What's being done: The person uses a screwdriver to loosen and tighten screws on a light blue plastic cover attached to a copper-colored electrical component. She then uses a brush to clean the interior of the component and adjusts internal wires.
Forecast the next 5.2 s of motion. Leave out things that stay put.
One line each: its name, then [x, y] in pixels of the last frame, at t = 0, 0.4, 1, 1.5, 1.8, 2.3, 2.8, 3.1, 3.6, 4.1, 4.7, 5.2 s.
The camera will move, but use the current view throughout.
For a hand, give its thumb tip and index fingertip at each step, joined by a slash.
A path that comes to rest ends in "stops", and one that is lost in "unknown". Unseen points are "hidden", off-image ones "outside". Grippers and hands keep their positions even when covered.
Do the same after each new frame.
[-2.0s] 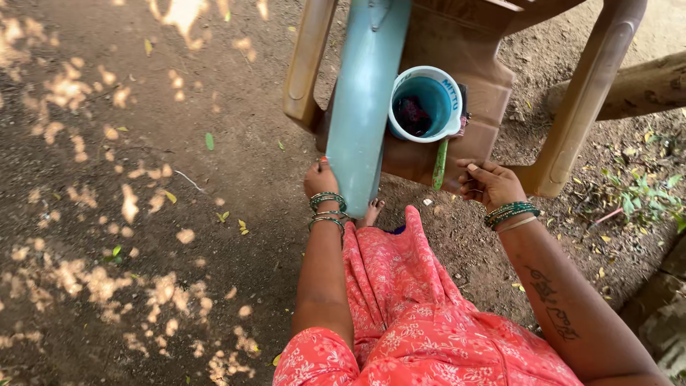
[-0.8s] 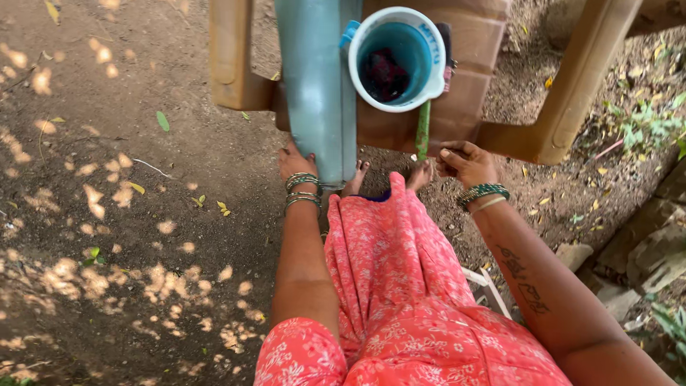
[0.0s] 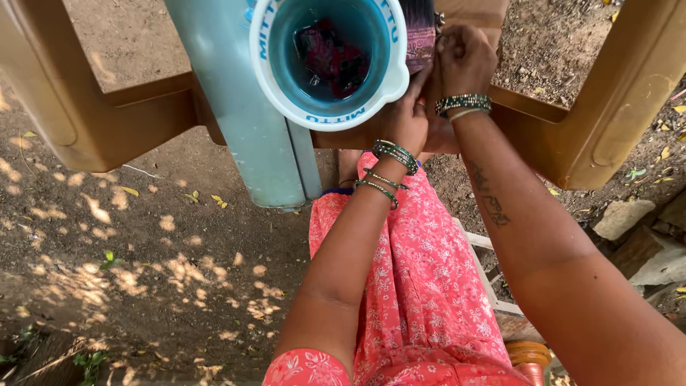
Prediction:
paintbrush with green handle and pink ferrule: [419, 48] [413, 48] [539, 75] [621, 280] outside outside outside outside outside outside outside outside
copper-colored fan motor with rod and canopy: [527, 359] [527, 359] [527, 359] [527, 359] [527, 359] [527, 359] [527, 359] [527, 359] [527, 359] [528, 335] [509, 339] [500, 334]
left hand: [422, 100]/[429, 63] [409, 144]/[394, 117] [443, 204]/[451, 189] [458, 265]/[468, 253] [618, 371]/[605, 353] outside [569, 381]/[565, 373] [556, 384]/[553, 374] [520, 363]/[532, 347] [520, 357]/[538, 349] [523, 356]/[529, 350] [507, 354]/[519, 345]
right hand: [449, 39]/[451, 34] [413, 109]/[420, 103] [497, 182]/[507, 169] [564, 328]/[571, 301] outside outside outside outside outside outside outside outside

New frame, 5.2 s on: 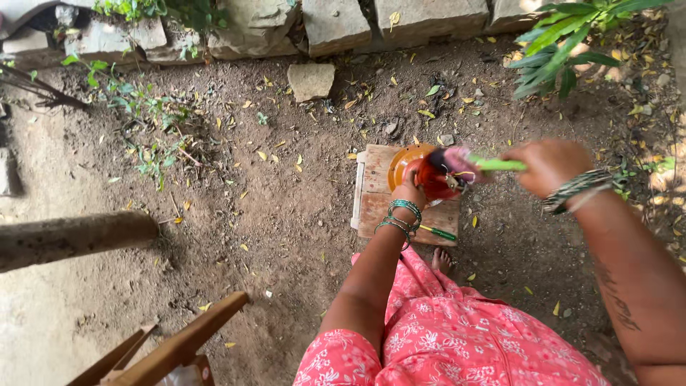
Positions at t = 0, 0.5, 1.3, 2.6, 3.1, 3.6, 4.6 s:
paintbrush with green handle and pink ferrule: [461, 162] [455, 172] [466, 175] [481, 155] [539, 132] [549, 144] [474, 149]
copper-colored fan motor with rod and canopy: [427, 174] [432, 177] [430, 166] [418, 165] [437, 160] [464, 153] [414, 150]
small metal shackle bracket: [453, 181] [453, 181] [453, 181] [453, 181] [453, 181] [453, 181] [415, 141]
left hand: [421, 184]/[414, 170] [418, 179]/[411, 174] [415, 171]/[413, 170] [406, 181]/[398, 167] [410, 171]/[402, 158] [448, 167]/[419, 139] [395, 144]/[379, 138]
right hand: [518, 171]/[498, 161] [503, 187]/[489, 175] [495, 177]/[496, 175] [536, 176]/[537, 155] [614, 152]/[614, 129] [624, 158]/[621, 146] [543, 173]/[537, 157]

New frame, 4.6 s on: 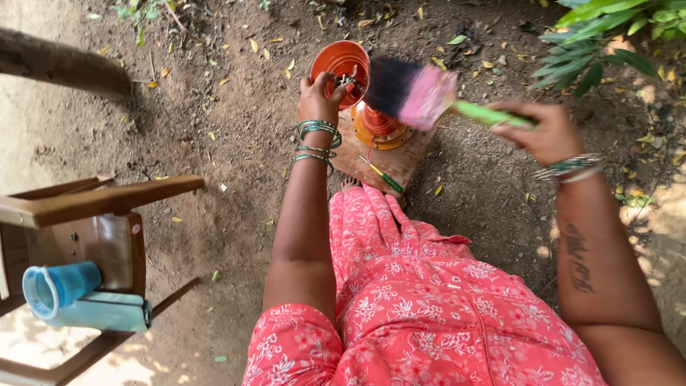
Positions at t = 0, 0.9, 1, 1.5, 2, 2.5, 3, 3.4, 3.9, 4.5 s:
paintbrush with green handle and pink ferrule: [429, 98] [416, 102] [413, 104] [425, 100] [419, 101] [404, 90] stops
copper-colored fan motor with rod and canopy: [359, 94] [334, 81] [332, 78] [315, 66] [327, 58] [322, 81] [341, 99] [336, 108] [337, 102] [339, 98]
small metal shackle bracket: [345, 81] [331, 75] [329, 74] [297, 70] [318, 65] [327, 85] [351, 102] [358, 115] [350, 92] [339, 81]
left hand: [348, 87]/[332, 79] [332, 89]/[325, 70] [328, 87]/[323, 69] [291, 83]/[280, 63] [310, 76]/[305, 53] [319, 96]/[310, 72] [336, 114]/[337, 95] [356, 123]/[358, 94] [355, 101]/[340, 100] [340, 87]/[329, 96]
right hand: [495, 129]/[492, 110] [425, 130]/[430, 119] [414, 136]/[421, 125] [408, 139]/[421, 130] [404, 133]/[418, 120] [344, 87]/[350, 55] [378, 105]/[373, 99] [375, 115]/[368, 96] [357, 102]/[361, 100] [355, 88]/[352, 89]

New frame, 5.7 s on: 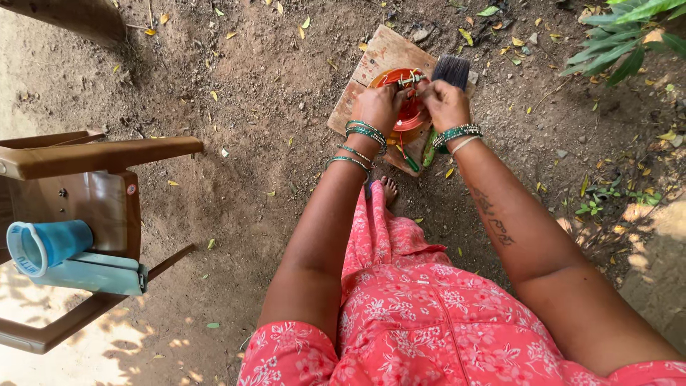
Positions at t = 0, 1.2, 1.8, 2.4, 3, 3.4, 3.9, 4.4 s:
copper-colored fan motor with rod and canopy: [399, 99] [388, 104] [384, 104] stops
small metal shackle bracket: [411, 81] [412, 104] [408, 93] stops
left hand: [407, 92]/[391, 100] [405, 112]/[396, 98] [400, 106]/[389, 110] [399, 109]/[387, 115] [399, 108]/[386, 113] [396, 109]/[386, 110] [397, 109]/[386, 111] [407, 123]/[387, 121]
right hand: [422, 87]/[420, 97] [419, 95]/[420, 92] [422, 98]/[417, 103] [414, 104]/[414, 108] [411, 107]/[415, 104] [411, 107]/[412, 112] stops

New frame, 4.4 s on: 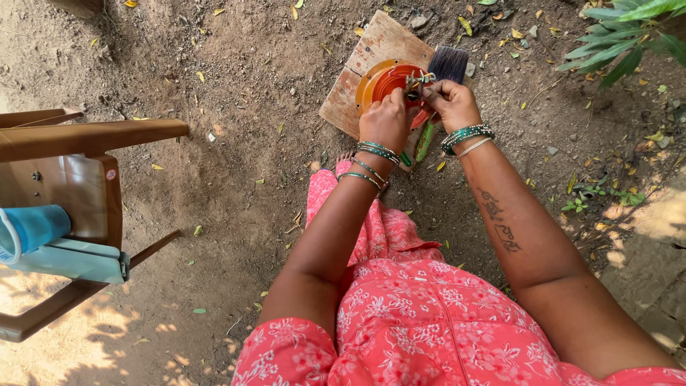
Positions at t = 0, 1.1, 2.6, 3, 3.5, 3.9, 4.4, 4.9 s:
copper-colored fan motor with rod and canopy: [394, 91] [395, 88] [405, 89] [408, 89] [409, 87] [415, 88] stops
small metal shackle bracket: [419, 80] [428, 86] [433, 83] [433, 81] [432, 81] [434, 82] [437, 86] [439, 85]
left hand: [417, 106]/[397, 103] [424, 102]/[406, 94] [429, 100]/[410, 88] [432, 100]/[412, 88] [431, 102]/[410, 87] [436, 101]/[413, 89] [438, 104]/[414, 87] [432, 98]/[415, 92]
right hand: [425, 90]/[426, 97] [434, 92]/[429, 100] [440, 89]/[438, 81] [449, 81]/[438, 79] [436, 87]/[437, 81] [440, 87]/[437, 79] [441, 90]/[442, 80] [468, 95]/[463, 82]

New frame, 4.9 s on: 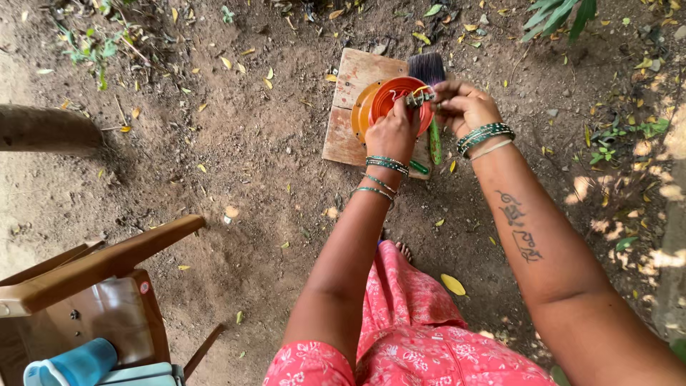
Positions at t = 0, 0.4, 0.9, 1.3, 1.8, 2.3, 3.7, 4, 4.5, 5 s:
copper-colored fan motor with rod and canopy: [394, 108] [397, 106] [402, 112] [399, 113] [401, 114] [403, 121] [411, 25] stops
small metal shackle bracket: [419, 99] [425, 109] [423, 103] [420, 101] [427, 99] [430, 110] [365, 152] [313, 203] [246, 287] [197, 327]
left hand: [416, 112]/[399, 110] [408, 118]/[400, 115] [404, 114]/[400, 107] [397, 113]/[392, 109] [401, 121]/[404, 112] [396, 116]/[400, 117] [337, 173]/[352, 170] [293, 227]/[306, 221] [238, 306]/[251, 297] [201, 339]/[208, 326]
right hand: [448, 101]/[441, 91] [420, 124]/[418, 96] [435, 101]/[428, 86] [433, 98]/[430, 98] [429, 99]/[425, 102] [438, 109]/[434, 107] [380, 136]/[375, 143] [315, 187]/[314, 190] [239, 278]/[245, 276] [185, 323]/[188, 319]

